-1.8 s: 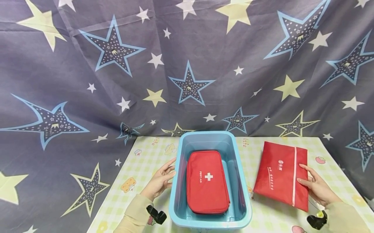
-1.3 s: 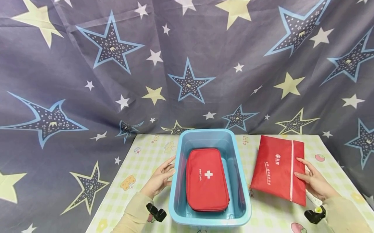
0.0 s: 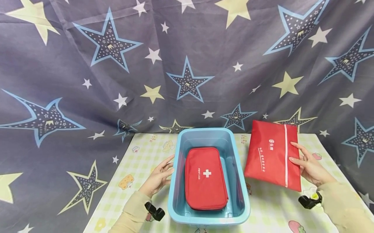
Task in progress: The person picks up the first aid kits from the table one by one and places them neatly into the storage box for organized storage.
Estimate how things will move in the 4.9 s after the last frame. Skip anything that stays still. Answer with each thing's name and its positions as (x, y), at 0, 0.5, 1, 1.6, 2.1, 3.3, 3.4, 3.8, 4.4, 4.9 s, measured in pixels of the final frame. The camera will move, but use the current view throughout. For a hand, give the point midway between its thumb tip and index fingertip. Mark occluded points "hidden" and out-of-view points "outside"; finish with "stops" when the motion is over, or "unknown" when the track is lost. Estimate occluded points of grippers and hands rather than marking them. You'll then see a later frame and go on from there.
flat red pouch with white stripe: (273, 155) (274, 150) (270, 145) (263, 140) (252, 139) (223, 138) (221, 138) (215, 142) (205, 152) (204, 160)
right hand: (283, 150) (284, 144) (282, 140) (275, 135) (263, 132) (235, 130) (232, 131) (227, 135) (215, 143) (211, 149)

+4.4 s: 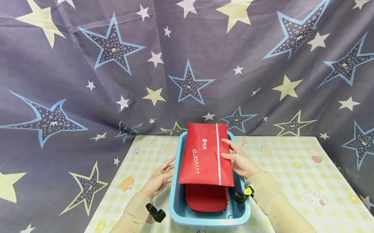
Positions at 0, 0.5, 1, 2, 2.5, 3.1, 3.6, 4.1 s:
flat red pouch with white stripe: (206, 154) (204, 162) (203, 165) (206, 171) (205, 172) (206, 176) (205, 177) (203, 178)
right hand: (216, 145) (212, 151) (210, 153) (211, 156) (207, 160) (208, 166) (208, 165) (211, 162)

